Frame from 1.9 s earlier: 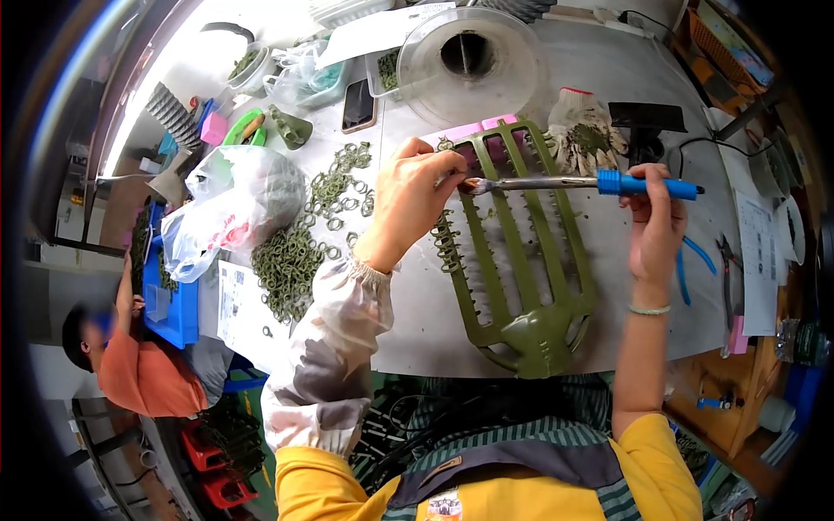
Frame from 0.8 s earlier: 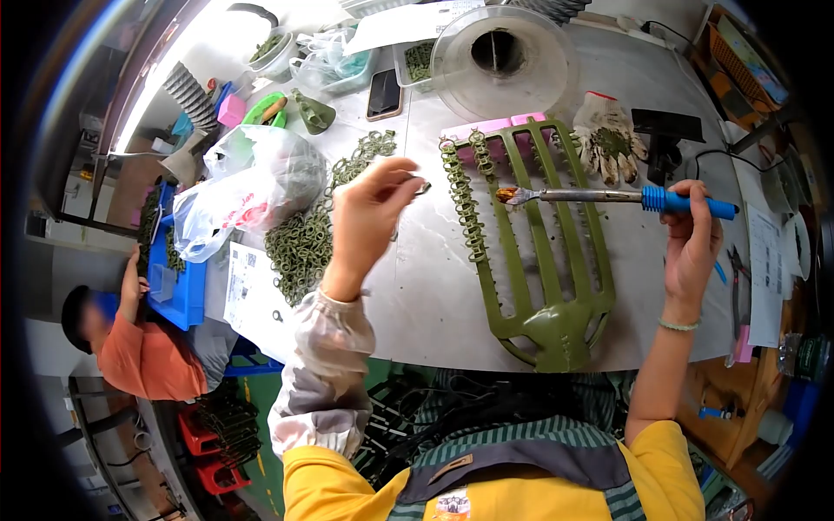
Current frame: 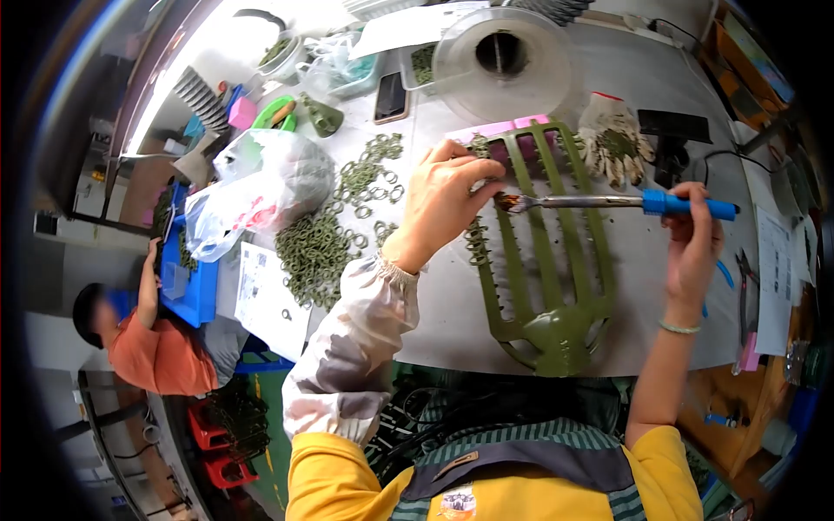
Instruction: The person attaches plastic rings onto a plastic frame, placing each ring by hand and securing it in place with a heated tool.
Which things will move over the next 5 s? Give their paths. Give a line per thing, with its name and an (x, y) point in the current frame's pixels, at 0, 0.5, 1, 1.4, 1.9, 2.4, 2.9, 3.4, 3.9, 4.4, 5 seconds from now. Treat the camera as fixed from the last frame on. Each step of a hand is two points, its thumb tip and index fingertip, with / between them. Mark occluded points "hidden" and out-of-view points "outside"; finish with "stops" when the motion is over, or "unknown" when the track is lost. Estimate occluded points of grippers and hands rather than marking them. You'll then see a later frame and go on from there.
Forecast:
blue-handled soldering iron: (618, 202) (617, 211) (619, 208) (612, 205) (623, 220) (624, 221) (616, 213) (630, 229) (630, 232) (620, 224) (633, 243)
small green plastic ring: hidden (365, 195) (466, 197) (484, 196) (497, 197) (497, 197) hidden hidden hidden hidden hidden
small green plastic ring: hidden hidden (396, 195) (396, 195) (398, 189) (441, 209) (492, 212) (499, 208) (499, 208) hidden hidden
small green plastic ring: hidden hidden hidden hidden hidden hidden hidden (383, 176) (371, 194) (495, 221) (503, 222)
left hand: (496, 184)/(498, 169) (358, 212)/(364, 196) (476, 202)/(477, 188) (501, 198)/(502, 188) (398, 196)/(398, 179) (436, 206)/(440, 193) (507, 211)/(507, 203) (386, 180)/(388, 165) (382, 195)/(383, 182) (511, 226)/(513, 219) (388, 231)/(387, 217)
right hand: (696, 194)/(682, 195) (701, 202)/(685, 204) (695, 201)/(681, 201) (684, 200)/(669, 201) (708, 208)/(690, 211) (708, 211)/(690, 215) (686, 207)/(672, 208) (712, 216)/(694, 221) (712, 221)/(694, 225) (690, 216)/(677, 217) (716, 227)/(698, 229)

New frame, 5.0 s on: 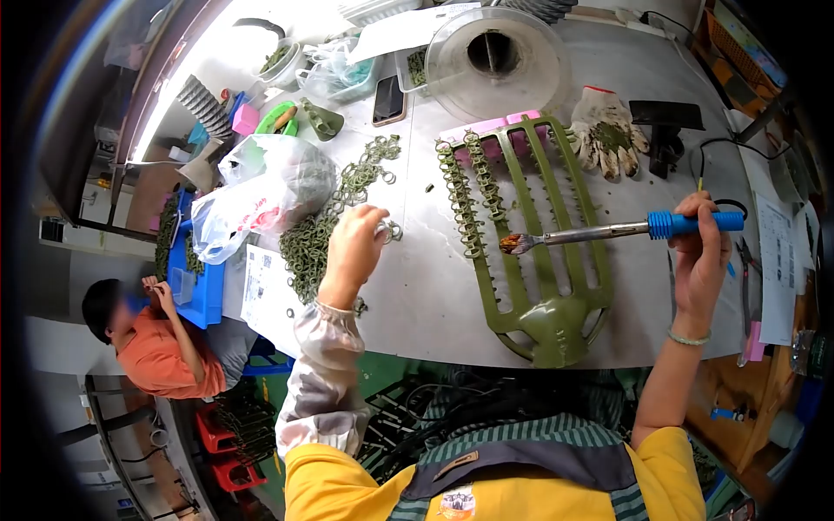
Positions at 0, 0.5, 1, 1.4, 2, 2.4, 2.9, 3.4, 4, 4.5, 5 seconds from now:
blue-handled soldering iron: (623, 229) (624, 230) (618, 224) (626, 229) (626, 243) (625, 239) (630, 239) (630, 256) stops
small green plastic ring: (383, 227) (384, 219) (499, 229) (498, 229) (501, 225) hidden hidden hidden hidden hidden hidden
small green plastic ring: hidden (394, 232) (394, 232) (394, 232) (392, 225) (482, 248) (502, 244) (504, 242) (504, 242) (504, 242) hidden
small green plastic ring: hidden hidden hidden hidden hidden hidden hidden hidden hidden (367, 199) (436, 237)
left hand: (386, 229)/(385, 215) (374, 223)/(381, 211) (505, 232)/(507, 223) (506, 232)/(510, 220) (397, 225)/(390, 213) (495, 247)/(495, 236) (510, 244)/(507, 237) (375, 244)/(387, 222) (369, 224)/(374, 209) (363, 218)/(369, 205) (428, 247)/(432, 230)
right hand: (706, 208)/(688, 212) (710, 214)/(692, 215) (691, 209)/(678, 211) (701, 212)/(688, 215) (710, 221)/(693, 225) (702, 222)/(687, 225) (702, 222)/(689, 222) (714, 229)/(697, 233) (718, 233)/(701, 238) stops

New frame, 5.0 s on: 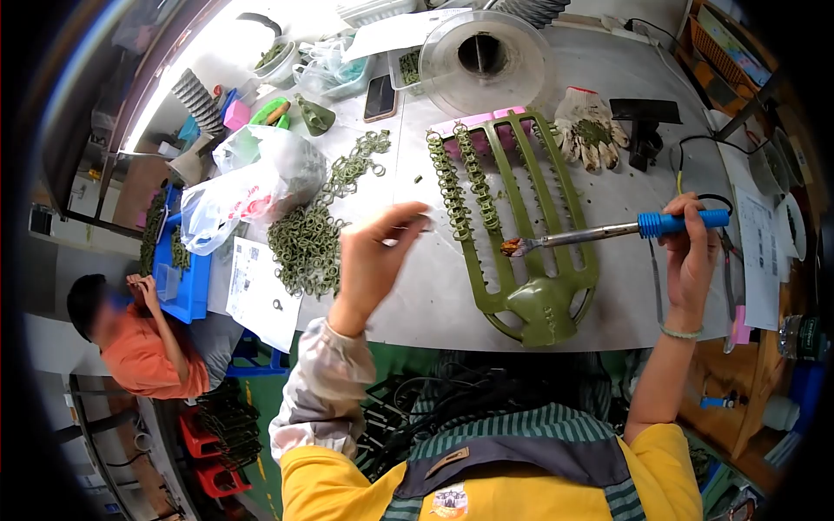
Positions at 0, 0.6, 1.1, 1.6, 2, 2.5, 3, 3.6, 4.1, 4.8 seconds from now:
blue-handled soldering iron: (615, 231) (609, 224) (626, 238) (634, 203) (629, 178) (599, 135) (593, 125) (608, 155) (612, 152) (614, 159)
small green plastic ring: (425, 224) (490, 237) (493, 236) (493, 236) (493, 236) hidden hidden hidden hidden hidden
small green plastic ring: hidden hidden hidden (350, 224) (356, 216) (467, 124) (481, 124) (490, 125) stops
left hand: (420, 226)/(425, 209) (501, 236)/(503, 227) (350, 221)/(335, 215) (362, 230)/(350, 218) (365, 233)/(359, 211) (481, 120)/(482, 109) (495, 122)/(495, 112) (366, 225)/(362, 213) (346, 187)/(337, 174) (376, 195)/(375, 183)
right hand: (693, 209)/(678, 211) (674, 204)/(662, 205) (704, 213)/(690, 217) (717, 191)/(704, 189) (711, 170)/(700, 168) (663, 128)/(654, 126) (651, 119)/(640, 117) (689, 148)/(674, 147) (701, 146)/(683, 142) (705, 152)/(687, 151)

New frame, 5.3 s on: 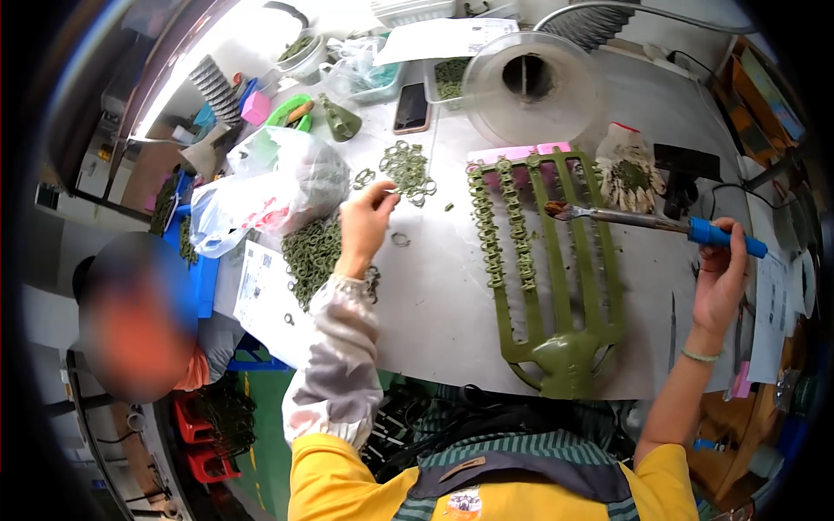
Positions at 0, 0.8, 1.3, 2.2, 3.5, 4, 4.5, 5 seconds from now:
blue-handled soldering iron: (658, 223) (644, 192) (654, 213) (655, 214) (652, 228) (654, 220) (661, 226) (659, 238)
small green plastic ring: (392, 193) (532, 169) (537, 172) (537, 172) hidden hidden hidden hidden
small green plastic ring: hidden hidden hidden (513, 186) (539, 183) hidden hidden hidden
small green plastic ring: hidden hidden hidden hidden (382, 220) (536, 195) (543, 190) (542, 191)
left hand: (395, 198)/(394, 190) (546, 173)/(550, 162) (398, 181)/(394, 183) (519, 197)/(520, 177) (380, 224)/(374, 213) (549, 196)/(551, 185) (553, 195)/(554, 179) (392, 218)/(390, 214)
right hand: (738, 231)/(723, 225) (702, 195)/(691, 191) (728, 217)/(715, 213) (724, 218)/(710, 213) (727, 227)/(716, 223) (716, 221)/(706, 215) (728, 225)/(715, 222) (735, 235)/(722, 234)

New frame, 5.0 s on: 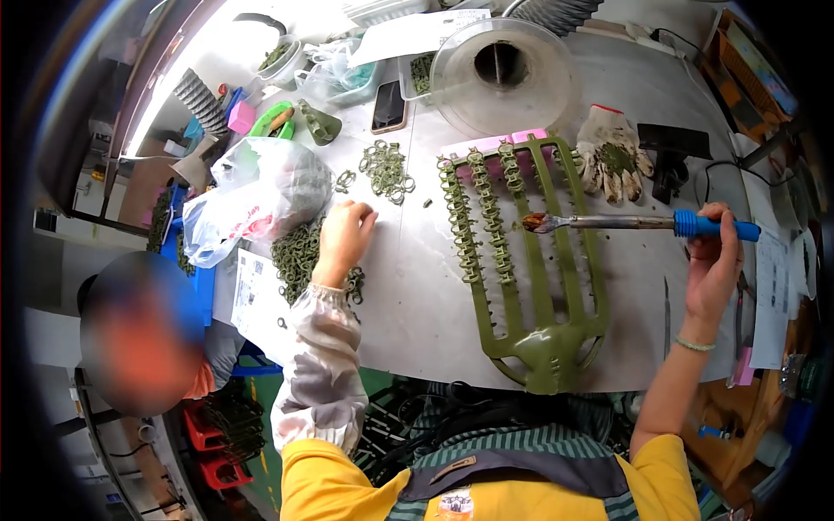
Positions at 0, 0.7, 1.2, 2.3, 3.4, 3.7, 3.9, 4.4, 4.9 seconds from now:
blue-handled soldering iron: (642, 223) (643, 228) (644, 227) (640, 209) (643, 228) (644, 230) (647, 231) (639, 219) (651, 237)
small green plastic ring: hidden (417, 231) (412, 235) (511, 198) (518, 195) (518, 195) hidden hidden hidden
small green plastic ring: hidden (380, 250) hidden (381, 252) (381, 252) (378, 252) (414, 220) (523, 216) (525, 211)
left hand: (371, 218)/(369, 214) (370, 228)/(367, 219) (412, 242)/(408, 227) (527, 199)/(532, 187) (376, 235)/(376, 219) (379, 255)/(375, 244) (417, 222)/(419, 208) (532, 214)/(537, 205) (447, 151)/(444, 142)
right hand: (726, 216)/(711, 214) (733, 223)/(716, 221) (734, 225)/(718, 223) (705, 205)/(692, 201) (725, 223)/(711, 222) (727, 227)/(712, 224) (728, 229)/(713, 223) (705, 214)/(694, 212) (729, 231)/(714, 229)

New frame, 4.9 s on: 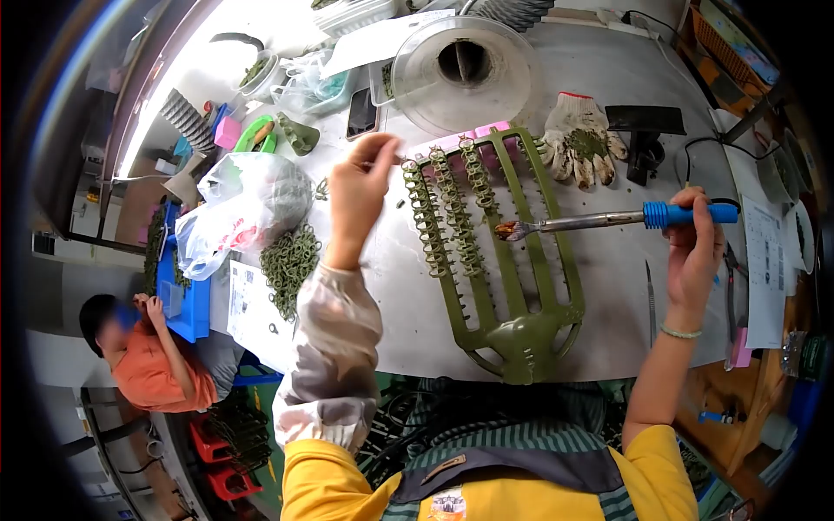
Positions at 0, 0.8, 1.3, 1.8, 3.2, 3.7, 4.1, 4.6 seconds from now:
blue-handled soldering iron: (616, 218) (613, 218) (616, 217) (622, 233) (623, 235) (614, 222) (625, 231) (623, 242)
small green plastic ring: hidden (439, 226) (474, 217) (490, 211) (490, 211) hidden hidden hidden
small green plastic ring: hidden hidden hidden hidden (413, 246) (499, 232) (497, 234) (492, 228)
left hand: (404, 152)/(402, 144) (461, 222)/(463, 208) (490, 218)/(493, 204) (365, 195)/(376, 169) (411, 244)/(416, 232) (504, 231)/(504, 223) (500, 232)/(498, 222) (357, 235)/(351, 223)
right hand: (701, 203)/(685, 203) (694, 206)/(680, 206) (689, 207)/(675, 204) (711, 215)/(695, 218) (711, 222)/(696, 221) (687, 209)/(673, 208) (704, 218)/(690, 215) (711, 226)/(695, 226)

